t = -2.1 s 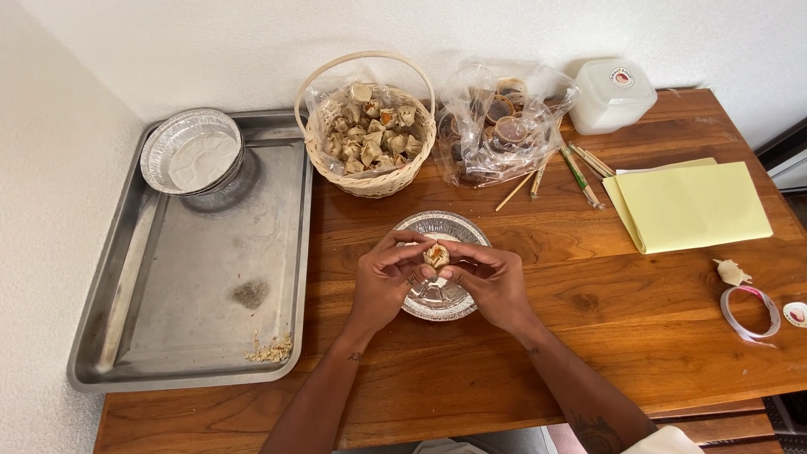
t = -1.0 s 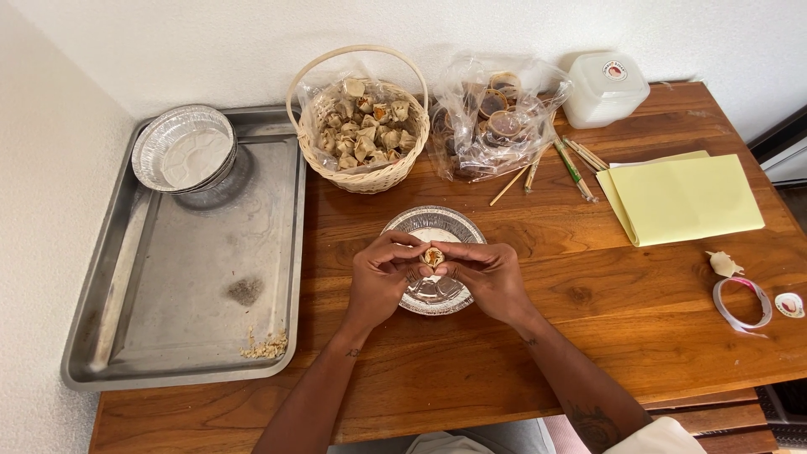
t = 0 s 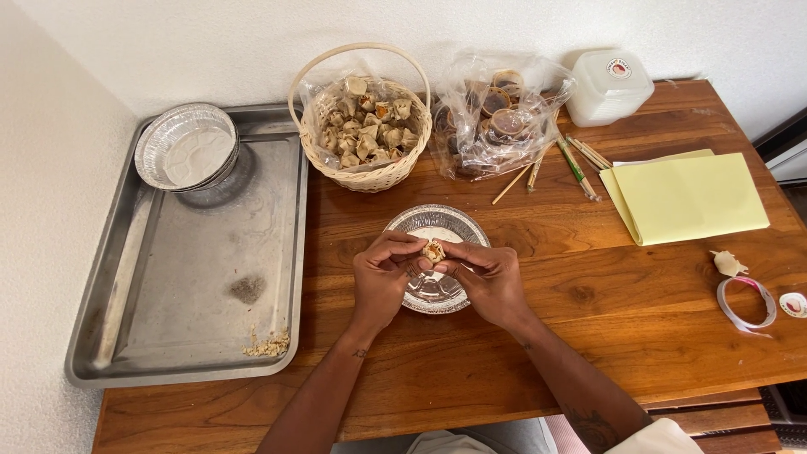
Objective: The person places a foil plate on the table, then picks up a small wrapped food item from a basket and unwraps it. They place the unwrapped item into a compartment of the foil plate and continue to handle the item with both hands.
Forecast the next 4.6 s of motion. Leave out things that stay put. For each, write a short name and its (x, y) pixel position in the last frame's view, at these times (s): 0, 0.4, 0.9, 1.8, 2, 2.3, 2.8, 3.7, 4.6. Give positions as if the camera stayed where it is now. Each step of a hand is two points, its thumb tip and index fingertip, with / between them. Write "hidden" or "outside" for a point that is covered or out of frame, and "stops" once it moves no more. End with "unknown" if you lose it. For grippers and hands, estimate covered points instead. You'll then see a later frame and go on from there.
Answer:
right hand: (435, 264)/(434, 243) (436, 260)/(434, 233) (437, 260)/(437, 238) (447, 248)/(452, 225) (444, 252)/(449, 228) (446, 248)/(446, 225) (441, 254)/(437, 233) stops

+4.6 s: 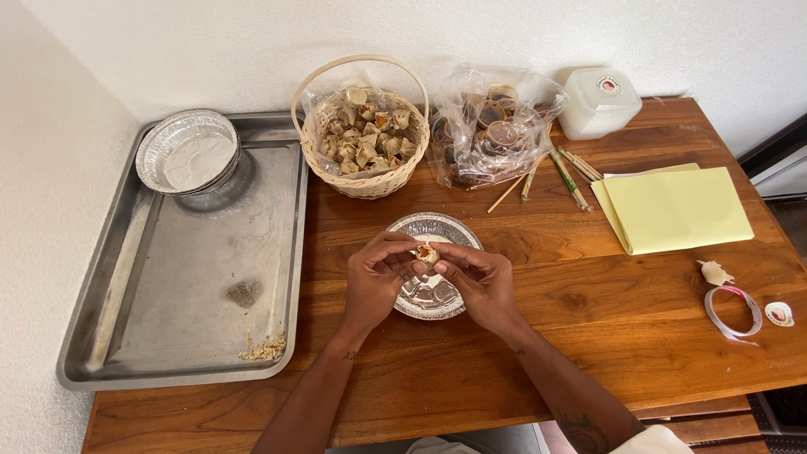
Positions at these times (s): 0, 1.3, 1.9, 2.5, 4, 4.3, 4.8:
small tan wrapped food item: (426, 253) (428, 252) (428, 258) (378, 222) (388, 227) (411, 238) (430, 256)
left hand: (428, 263)/(421, 245) (429, 262)/(418, 241) (428, 265)/(421, 248) (373, 229)/(365, 215) (384, 232)/(378, 219) (408, 247)/(399, 229) (424, 263)/(420, 239)
right hand: (436, 265)/(433, 241) (440, 257)/(437, 229) (439, 258)/(437, 241) (440, 252)/(442, 244) (426, 279)/(422, 271) (433, 262)/(430, 241) (432, 261)/(434, 235)

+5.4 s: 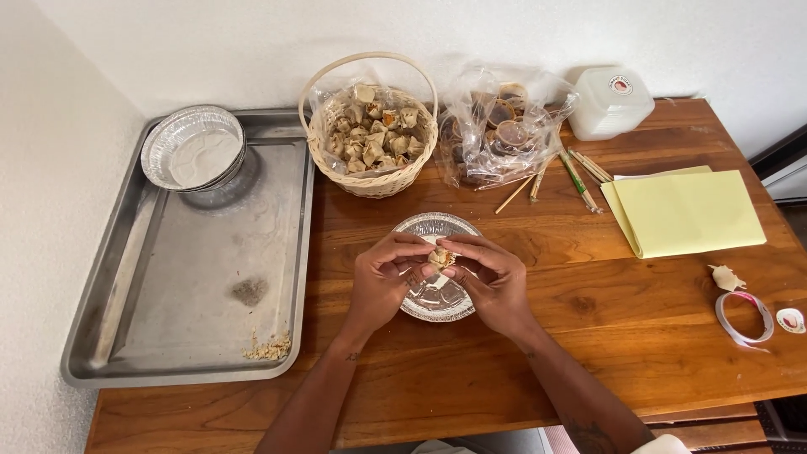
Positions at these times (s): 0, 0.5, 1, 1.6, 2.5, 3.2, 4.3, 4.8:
small tan wrapped food item: (441, 257) (441, 254) (450, 246) (442, 255) (437, 248) (453, 246) (434, 262) (428, 250)
left hand: (434, 267)/(431, 246) (436, 266)/(423, 233) (370, 224)/(379, 216) (396, 247)/(387, 221) (429, 252)/(425, 243) (390, 239)/(390, 223) (392, 256)/(404, 233) (392, 260)/(401, 231)
right hand: (442, 268)/(444, 241) (437, 268)/(444, 237) (447, 255)/(455, 232) (443, 262)/(442, 242) (444, 261)/(444, 233) (448, 253)/(452, 234) (437, 267)/(432, 262) (427, 253)/(428, 247)

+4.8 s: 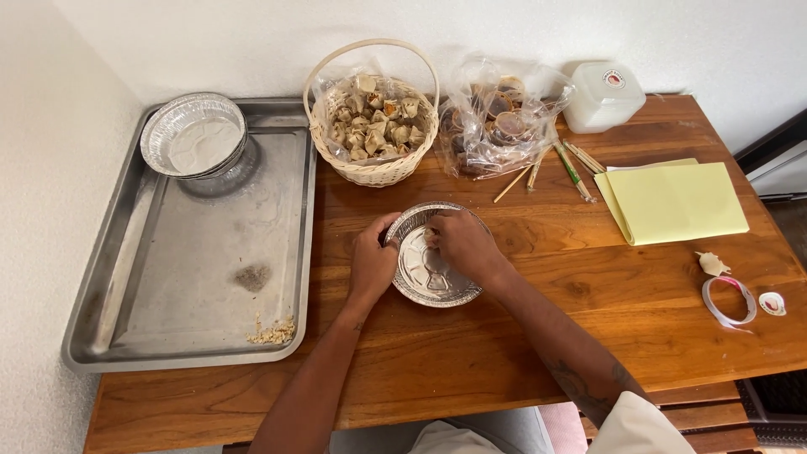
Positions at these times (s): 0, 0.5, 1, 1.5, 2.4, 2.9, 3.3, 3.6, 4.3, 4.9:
round foil plate: (438, 255) (439, 254) (443, 250) (443, 250) (442, 252) (439, 262) (437, 273) stops
left hand: (398, 244)/(406, 216) (398, 236)/(401, 213) (408, 221)/(410, 246) (391, 217)/(394, 205) (438, 244)/(440, 207) (425, 239)/(424, 214) (427, 243)/(436, 216) (419, 246)/(427, 218) (405, 228)/(401, 220) (409, 222)/(401, 232)
right hand: (430, 239)/(431, 233) (426, 245)/(421, 221) (456, 233)/(453, 236) (454, 231)/(458, 221) (434, 248)/(454, 209) (430, 267)/(441, 217) (428, 280)/(428, 221) (433, 270)/(433, 218) (434, 269)/(433, 221) (441, 252)/(440, 248)

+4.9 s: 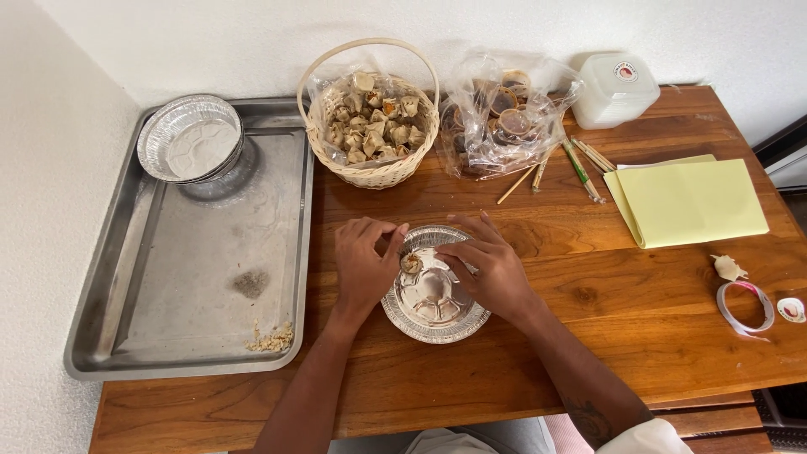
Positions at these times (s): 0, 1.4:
left hand: (406, 229)/(398, 239) (403, 232)/(399, 221)
right hand: (440, 259)/(438, 255) (435, 231)/(429, 222)

